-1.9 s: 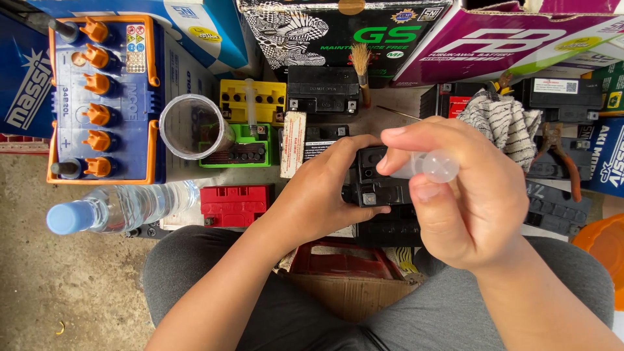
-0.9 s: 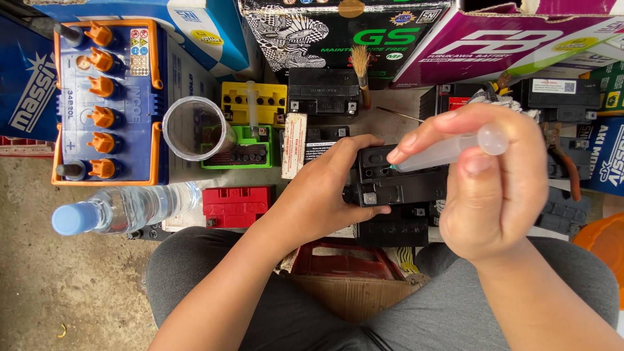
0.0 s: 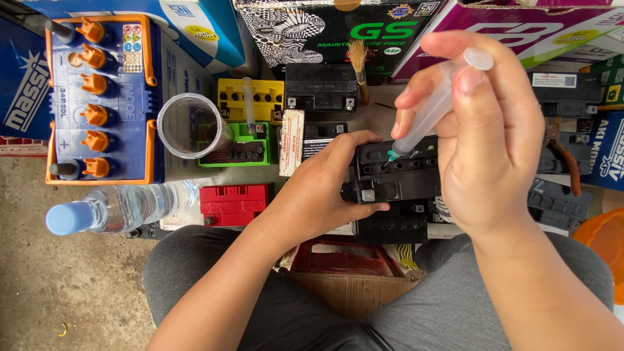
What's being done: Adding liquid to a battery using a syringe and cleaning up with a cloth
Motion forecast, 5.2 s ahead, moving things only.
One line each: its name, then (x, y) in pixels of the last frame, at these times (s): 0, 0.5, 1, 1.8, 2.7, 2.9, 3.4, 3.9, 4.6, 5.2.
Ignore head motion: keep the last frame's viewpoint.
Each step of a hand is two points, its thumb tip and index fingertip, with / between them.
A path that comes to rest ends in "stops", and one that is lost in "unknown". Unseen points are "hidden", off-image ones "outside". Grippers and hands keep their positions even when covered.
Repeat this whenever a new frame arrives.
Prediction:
clear plastic syringe with green needle hub: (429, 110) (398, 136) (392, 142) (415, 150) (398, 145) (409, 141) (415, 130) (407, 125) (406, 115) (410, 114)
left hand: (384, 211)/(375, 139) (385, 211)/(374, 140) (383, 210)/(371, 144) (384, 213)/(375, 140) (389, 209)/(385, 122) (396, 172)/(415, 127) (410, 162)/(421, 127) (406, 151)/(416, 115) (406, 145)/(410, 117) (411, 147)/(415, 115)
right hand: (466, 73)/(428, 49) (407, 122)/(374, 103) (387, 144)/(364, 122) (426, 149)/(396, 123) (412, 148)/(375, 101) (433, 137)/(392, 96) (436, 111)/(416, 95) (431, 96)/(401, 85) (427, 68)/(406, 64) (436, 60)/(414, 61)

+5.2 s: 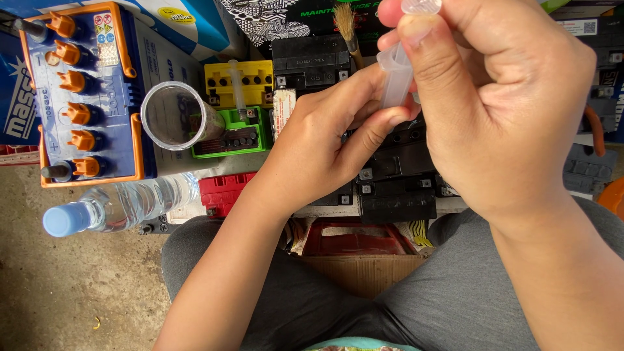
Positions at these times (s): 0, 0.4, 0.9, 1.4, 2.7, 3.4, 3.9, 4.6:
clear plastic syringe with green needle hub: (397, 81) (397, 80) (401, 75) (402, 71) (433, 102) (267, 113) (258, 117) (254, 126)
left hand: (401, 119)/(405, 83) (400, 119)/(407, 99) (402, 118)/(409, 92) (399, 119)/(409, 97) (362, 162)/(372, 82) (235, 121)/(254, 128) (232, 123)/(248, 131) (227, 132)/(258, 121)
right hand: (416, 11)/(396, 17) outside/(393, 9) (449, 6)/outside (477, 7)/outside (535, 71)/(527, 16) (336, 88)/(293, 86) (300, 113)/(275, 97) (290, 134)/(278, 111)

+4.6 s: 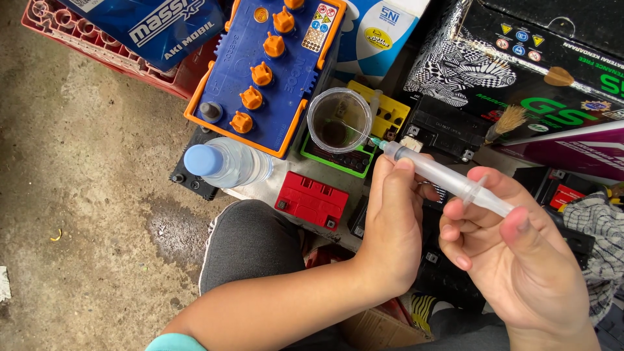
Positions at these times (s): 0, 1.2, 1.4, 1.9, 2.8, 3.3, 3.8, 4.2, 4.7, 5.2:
clear plastic syringe with green needle hub: (439, 175) outside outside outside outside (595, 270) (596, 220) outside (509, 184) (436, 166)
left hand: (399, 163)/(427, 168) (548, 301)/(535, 311) (513, 269)/(540, 258) (455, 143)/(473, 183) (418, 121)/(510, 106) (455, 135)/(541, 134) (461, 116)/(534, 128) (472, 139)/(485, 156) (495, 177)/(480, 149) (435, 170)/(443, 149)
right hand: (515, 215)/(472, 177) outside outside outside outside (598, 221)/(601, 190) outside outside (485, 247)/(539, 184) (590, 262)/(616, 199)

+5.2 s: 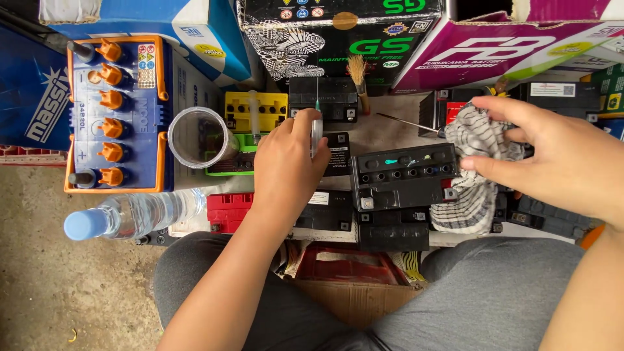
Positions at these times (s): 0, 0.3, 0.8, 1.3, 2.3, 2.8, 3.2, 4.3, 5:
black-and-white checked cloth: (478, 171) (479, 166) (485, 166) (446, 158) (297, 129) (318, 123) hidden (365, 197) (329, 183)
left hand: (319, 141)/(314, 119) (324, 143)/(316, 120) (340, 132)/(321, 107) (204, 111)/(302, 55) (176, 142)/(265, 73) (175, 140)/(270, 72) (375, 189)/(353, 102) (344, 190)/(328, 133) (161, 125)/(260, 59)
right hand: (466, 166)/(473, 99) (475, 178)/(479, 102) (508, 146)/(499, 132) unknown

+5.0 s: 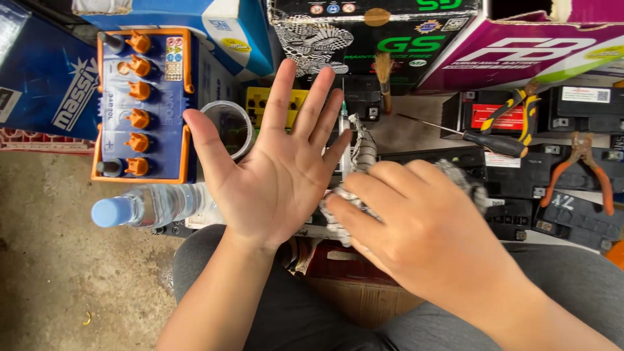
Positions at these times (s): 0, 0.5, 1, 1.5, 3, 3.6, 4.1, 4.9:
black-and-white checked cloth: (366, 190) (360, 189) (359, 195) (358, 188) (336, 216) (323, 234) (313, 268) (334, 255)
left hand: (190, 122)/(289, 59) (194, 132)/(303, 65) (159, 128)/(269, 56) (158, 153)/(267, 69) (125, 169)/(217, 65) (121, 169)/(225, 70) (135, 172)/(243, 74) (150, 197)/(251, 82)
right hand: (345, 209)/(336, 200) (341, 215)/(299, 178) (342, 236)/(300, 199) (339, 223)/(287, 191) (329, 258)/(283, 205) (325, 258)/(285, 219) (331, 252)/(296, 219) (331, 257)/(316, 209)

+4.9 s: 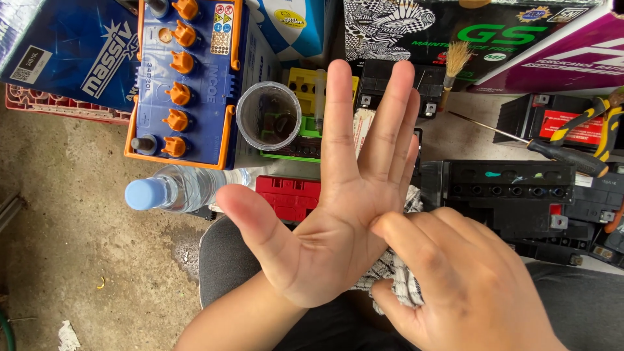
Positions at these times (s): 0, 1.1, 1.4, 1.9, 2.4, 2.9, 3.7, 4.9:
black-and-white checked cloth: (395, 273) (394, 274) (390, 282) (391, 281) (429, 279) (406, 258) (402, 273) (385, 279)
left hand: (220, 201)/(338, 68) (216, 199)/(345, 69) (213, 158)/(350, 63) (209, 153)/(344, 59) (243, 164)/(364, 66) (252, 164)/(353, 71) (259, 153)/(365, 74) (218, 264)/(279, 87)
right hand: (383, 270)/(384, 221) (372, 261)/(383, 228) (374, 273)/(388, 250) (382, 273)/(383, 221) (399, 226)/(404, 220) (393, 208)/(393, 210) (394, 228)/(385, 227) (366, 241)/(367, 231)

